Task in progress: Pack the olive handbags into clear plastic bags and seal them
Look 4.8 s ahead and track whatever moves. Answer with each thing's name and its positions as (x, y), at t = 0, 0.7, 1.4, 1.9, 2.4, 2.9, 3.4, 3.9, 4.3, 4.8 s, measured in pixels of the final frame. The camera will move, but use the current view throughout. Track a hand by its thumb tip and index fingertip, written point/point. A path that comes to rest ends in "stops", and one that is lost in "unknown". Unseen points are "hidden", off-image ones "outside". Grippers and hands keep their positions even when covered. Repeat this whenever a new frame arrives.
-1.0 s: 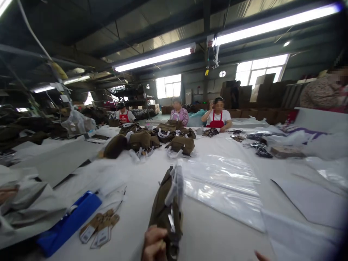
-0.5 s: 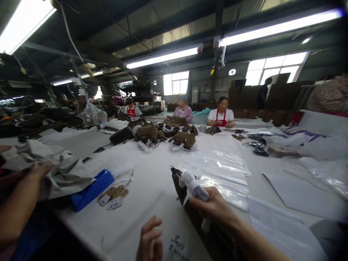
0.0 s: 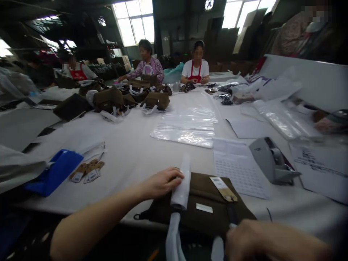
olive handbag: (200, 204) (185, 182) (190, 186) (186, 174) stops
clear plastic bag: (183, 133) (183, 133) (183, 133) (182, 128) (184, 135) (168, 128) (164, 132) (179, 140) stops
left hand: (182, 181)/(186, 180) (166, 190)/(154, 169) (185, 178)/(183, 160) (164, 133)/(166, 133) (179, 121)/(178, 121) (170, 138)/(171, 137) (170, 143)/(173, 141) (168, 145)/(166, 145) (172, 134)/(171, 134) (171, 144)/(172, 135)
right hand: outside/(237, 257) (208, 184)/(215, 164) (190, 175)/(189, 158) (205, 137)/(205, 130) (192, 142)/(191, 135) (185, 128)/(180, 122) (174, 130)/(169, 129) (195, 141)/(195, 141) (199, 145)/(198, 144) (190, 136)/(190, 141)

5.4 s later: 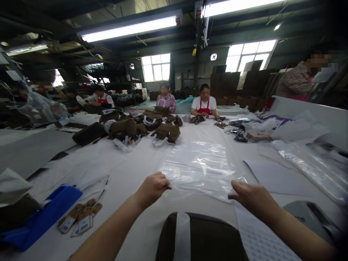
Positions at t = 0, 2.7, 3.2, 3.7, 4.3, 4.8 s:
olive handbag: (201, 239) outside outside outside outside (195, 259)
clear plastic bag: (200, 178) outside outside outside outside outside
left hand: (172, 187)/(169, 190) outside outside outside outside outside

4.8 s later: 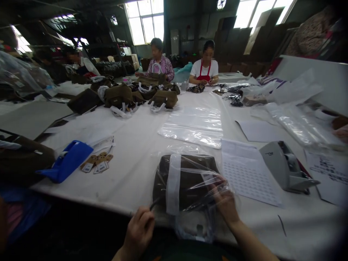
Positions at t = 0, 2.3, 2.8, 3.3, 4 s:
olive handbag: (188, 183) (188, 186) (194, 184) (205, 181) (199, 170)
clear plastic bag: (188, 190) (186, 192) (195, 183) (211, 165) (203, 153)
right hand: (216, 184)/(211, 180) (243, 241)/(238, 240) unknown

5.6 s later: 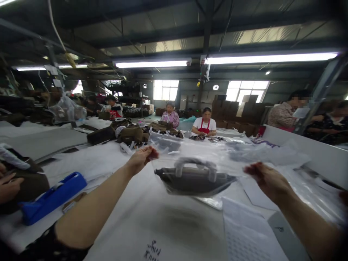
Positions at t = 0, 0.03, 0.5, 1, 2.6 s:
olive handbag: (196, 181) (195, 178) (188, 209) (184, 212) (184, 212)
clear plastic bag: (197, 168) (196, 172) (189, 225) (205, 205) (205, 205)
sheet of barcode stickers: (250, 232) (250, 232) (250, 232) (250, 232) (262, 244)
left hand: (154, 147)/(155, 152) (154, 153)/(155, 158) (145, 221)/(144, 233) (120, 260)/(134, 255) unknown
right hand: (253, 163)/(252, 166) (252, 169)/(250, 174) outside outside outside

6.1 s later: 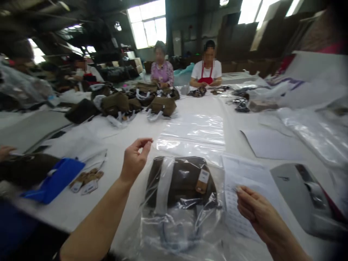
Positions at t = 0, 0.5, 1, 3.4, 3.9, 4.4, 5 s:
olive handbag: (181, 186) (181, 186) (181, 186) (169, 204) (175, 161) (179, 190) (179, 190)
clear plastic bag: (181, 207) (181, 207) (181, 207) (172, 187) (183, 164) (181, 204) (184, 206)
small barcode sticker: (238, 188) (157, 163) hidden (123, 227) hidden hidden hidden
left hand: (154, 145)/(155, 141) (164, 189)/(164, 177) (158, 178)/(159, 167) (83, 131)/(94, 137) (104, 192)/(110, 190) (114, 244)/(120, 243) (159, 196)/(161, 196)
right hand: (236, 188)/(236, 194) (157, 165)/(160, 167) (160, 163)/(160, 166) unknown

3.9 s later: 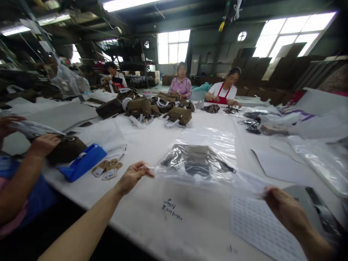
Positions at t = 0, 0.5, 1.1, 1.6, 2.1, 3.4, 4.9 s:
olive handbag: (197, 159) (197, 186) (197, 186) (197, 186) (197, 186) (195, 188) (203, 204)
clear plastic bag: (200, 165) (194, 202) (195, 205) (194, 203) (187, 190) (196, 199) (201, 209)
left hand: (148, 168)/(148, 170) (143, 215)/(145, 218) (182, 186)/(182, 187) (186, 199)/(189, 189) (191, 198)/(195, 186) (193, 204)/(188, 187) (190, 234)/(183, 200)
right hand: (270, 188)/(267, 192) outside/(198, 224) (175, 249)/(176, 246) outside outside (184, 179)/(185, 174) (219, 244)/(221, 259)

